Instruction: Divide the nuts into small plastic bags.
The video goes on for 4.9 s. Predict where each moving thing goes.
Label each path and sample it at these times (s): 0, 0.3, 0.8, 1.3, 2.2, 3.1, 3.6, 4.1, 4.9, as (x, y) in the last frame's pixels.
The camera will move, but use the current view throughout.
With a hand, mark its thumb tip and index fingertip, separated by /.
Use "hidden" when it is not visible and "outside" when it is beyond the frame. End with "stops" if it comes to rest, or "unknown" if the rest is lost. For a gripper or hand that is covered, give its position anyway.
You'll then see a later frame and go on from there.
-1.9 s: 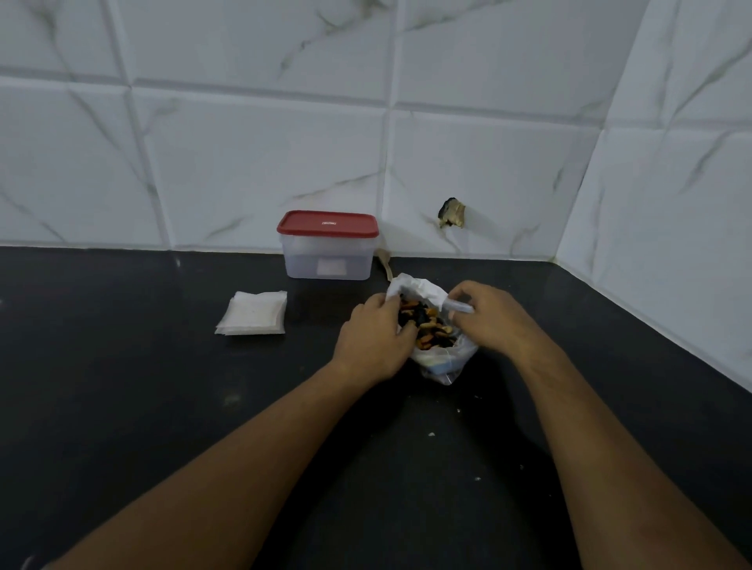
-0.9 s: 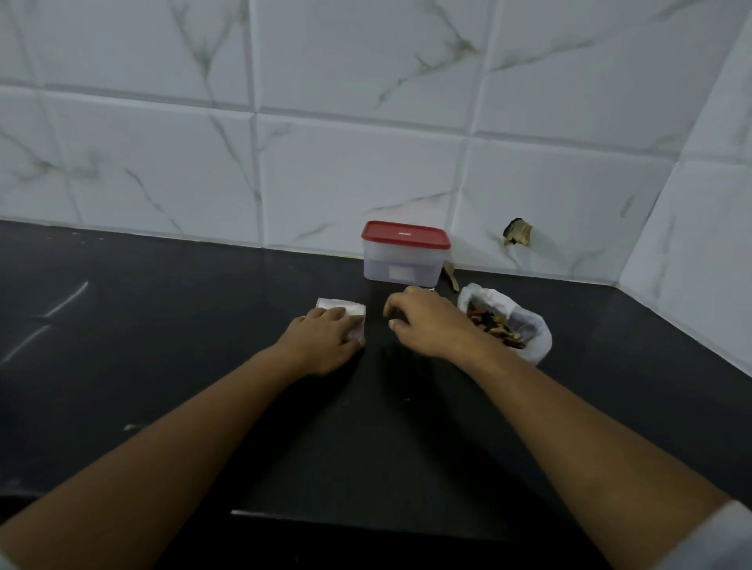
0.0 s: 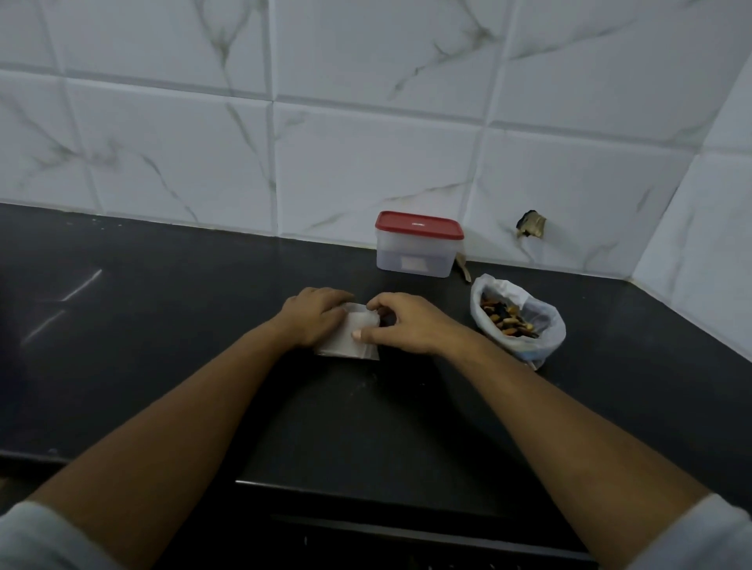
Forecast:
small clear zip bag: (351, 331) (351, 337) (356, 328) (358, 340) (355, 334) (438, 277) (451, 290) (451, 299) (449, 305)
stack of clear zip bags: (350, 336) (351, 341) (357, 336) (372, 379) stops
left hand: (342, 306)/(348, 299) (334, 307)/(349, 307) (339, 297)/(346, 292) (340, 321)/(354, 313) (359, 292)/(360, 318) (382, 298)/(391, 307) (453, 262)/(450, 271) (454, 282)/(450, 290) (449, 287)/(453, 297)
right hand: (354, 334)/(365, 305) (355, 346)/(361, 308) (360, 320)/(371, 296) (364, 336)/(368, 313) (395, 316)/(396, 316) (480, 281)/(476, 274) (481, 276)/(475, 271) (459, 288)/(461, 267) (463, 296)/(459, 299)

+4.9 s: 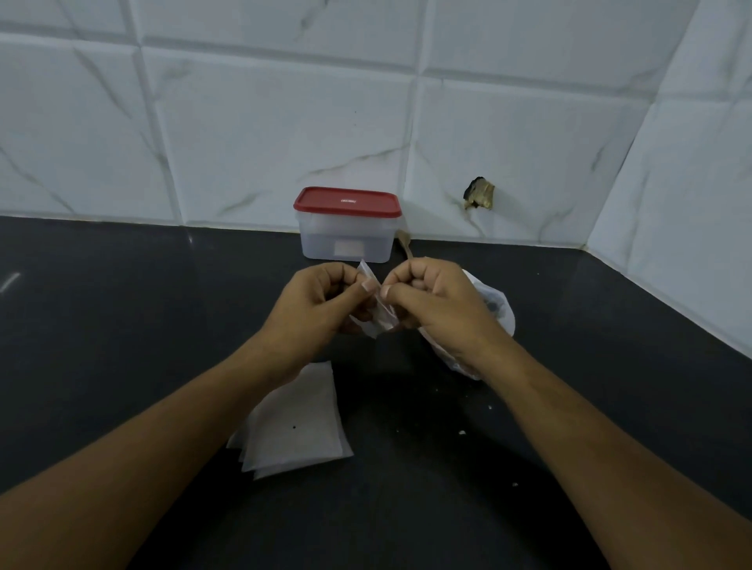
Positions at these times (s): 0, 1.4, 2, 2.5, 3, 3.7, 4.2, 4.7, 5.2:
small clear zip bag: (374, 304) (361, 302) (360, 306) (358, 285) (350, 283) (358, 282) (364, 304) stops
wooden spoon: (405, 243) (405, 243) (405, 243) (405, 243) (402, 244) (431, 219) (468, 251) (458, 277) (455, 290)
left hand: (367, 284)/(375, 295) (391, 331)/(380, 269) (394, 336)/(386, 278) (389, 303)/(373, 265) (380, 295)/(367, 264) (387, 300)/(373, 261) (394, 329)/(383, 280) stops
right hand: (389, 293)/(384, 297) (382, 296)/(364, 278) (384, 305)/(365, 292) (411, 256)/(399, 252) (396, 250)/(401, 258) (441, 219)/(438, 208) (496, 244)/(497, 243) (456, 276)/(457, 268) (442, 281)/(432, 286)

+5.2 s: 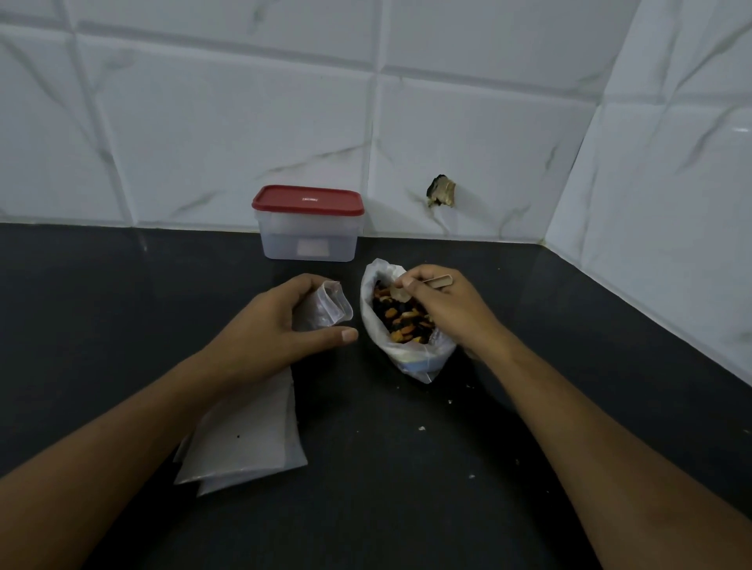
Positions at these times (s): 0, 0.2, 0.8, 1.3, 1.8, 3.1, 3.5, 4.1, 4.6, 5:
small clear zip bag: (323, 307) (320, 307) (320, 310) (321, 294) (321, 311) (320, 319) (326, 323) stops
wooden spoon: (417, 287) (407, 290) (416, 270) (416, 281) (413, 284) (405, 287) stops
left hand: (350, 334)/(344, 281) (348, 333)/(344, 284) (348, 336)/(343, 287) (355, 317)/(339, 269) (350, 338)/(342, 290) (350, 348)/(346, 291) (354, 351)/(353, 296) stops
right hand: (404, 278)/(394, 284) (394, 280)/(383, 288) (412, 266)/(411, 266) (414, 278)/(409, 280) (412, 282)/(405, 285) (400, 288)/(393, 288) (409, 282)/(399, 290) (414, 264)/(399, 289) (418, 263)/(408, 280) (414, 266)/(407, 281)

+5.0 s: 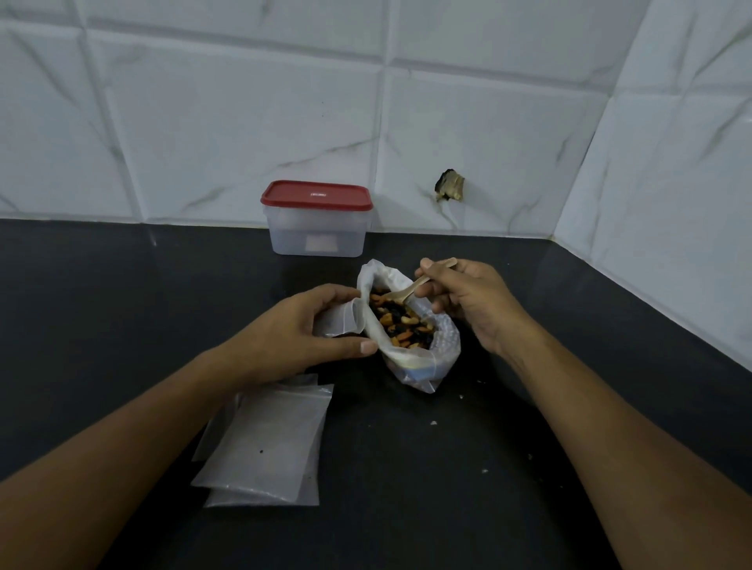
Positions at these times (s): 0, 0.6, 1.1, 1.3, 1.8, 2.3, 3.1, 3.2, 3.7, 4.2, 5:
small clear zip bag: (340, 319) (329, 309) (327, 307) (328, 304) (338, 303) (337, 304) (334, 303) (334, 303) (339, 302) stops
wooden spoon: (417, 283) (429, 281) (423, 281) (421, 271) (384, 280) (370, 281) (385, 257) (392, 260) (435, 260) (395, 278) (404, 274)
left hand: (370, 347)/(366, 290) (361, 336)/(354, 291) (363, 330)/(350, 285) (366, 327)/(347, 288) (376, 324)/(353, 284) (377, 325)/(354, 289) stops
right hand: (424, 262)/(416, 276) (442, 251)/(431, 268) (450, 250)/(438, 265) (451, 243)/(439, 256) (415, 241)/(405, 259) (375, 285)/(363, 281) (409, 240)/(395, 244) (418, 237)/(404, 243) (455, 238)/(442, 250) (406, 275)/(392, 268) (420, 262)/(406, 267)

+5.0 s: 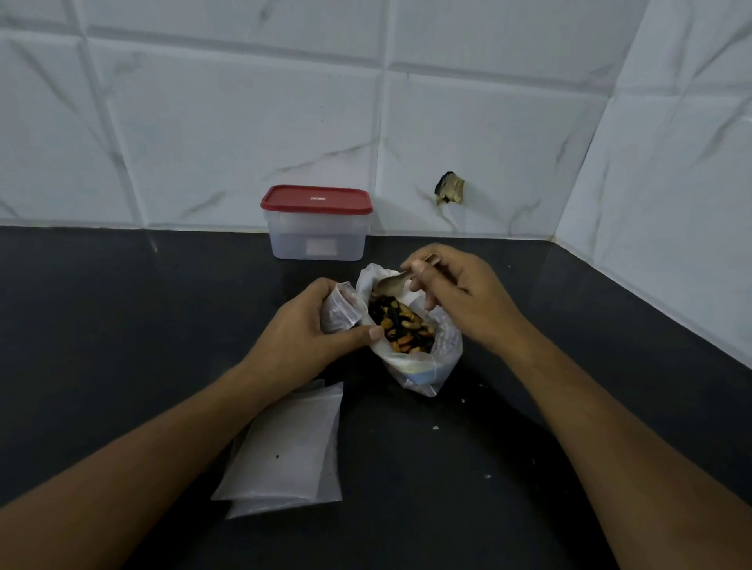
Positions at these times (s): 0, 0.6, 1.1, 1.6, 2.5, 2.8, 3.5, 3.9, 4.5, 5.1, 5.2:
small clear zip bag: (342, 309) (341, 309) (340, 309) (340, 309) (341, 308) (341, 309) (341, 309) (341, 309) (344, 312) (352, 321) (353, 321)
wooden spoon: (404, 277) (411, 287) (414, 288) (422, 280) (375, 293) (377, 279) (427, 255) (407, 283) (407, 286) (415, 282) (416, 284)
left hand: (376, 328)/(356, 295) (377, 327)/(357, 296) (376, 328)/(356, 295) (375, 327)/(355, 292) (376, 329)/(357, 296) (376, 328)/(357, 299) (377, 328)/(356, 291) (376, 330)/(357, 293) (376, 331)/(365, 298) (377, 337)/(376, 317) (377, 337)/(374, 317)
right hand: (420, 265)/(406, 270) (427, 264)/(411, 279) (433, 262)/(416, 281) (454, 259)/(435, 270) (378, 290)/(365, 291) (395, 271)/(380, 271) (448, 242)/(432, 247) (422, 273)/(410, 275) (413, 267)/(406, 275) stops

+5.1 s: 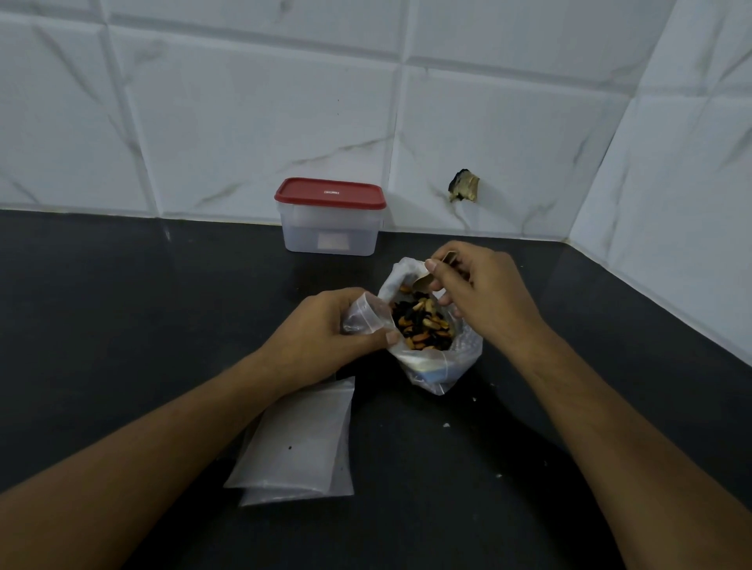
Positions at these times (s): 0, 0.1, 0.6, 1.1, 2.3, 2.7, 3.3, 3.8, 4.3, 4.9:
wooden spoon: (429, 279) (429, 281) (432, 284) (439, 279) (457, 281) (454, 287) (452, 275) (399, 281) (403, 265) (448, 268)
left hand: (389, 332)/(389, 312) (390, 332)/(387, 312) (391, 334)/(387, 316) (393, 334)/(388, 314) (392, 334)/(389, 312) (394, 334)/(389, 312) (391, 329)/(383, 298) (394, 325)/(376, 300) (389, 321)/(372, 292) (390, 327)/(375, 291)
right hand: (431, 260)/(428, 267) (429, 262)/(426, 270) (428, 264)/(426, 276) (444, 249)/(442, 272) (461, 248)/(458, 273) (464, 262)/(453, 280) (479, 252)/(465, 262) (416, 250)/(404, 267) (424, 245)/(409, 255) (456, 247)/(450, 260)

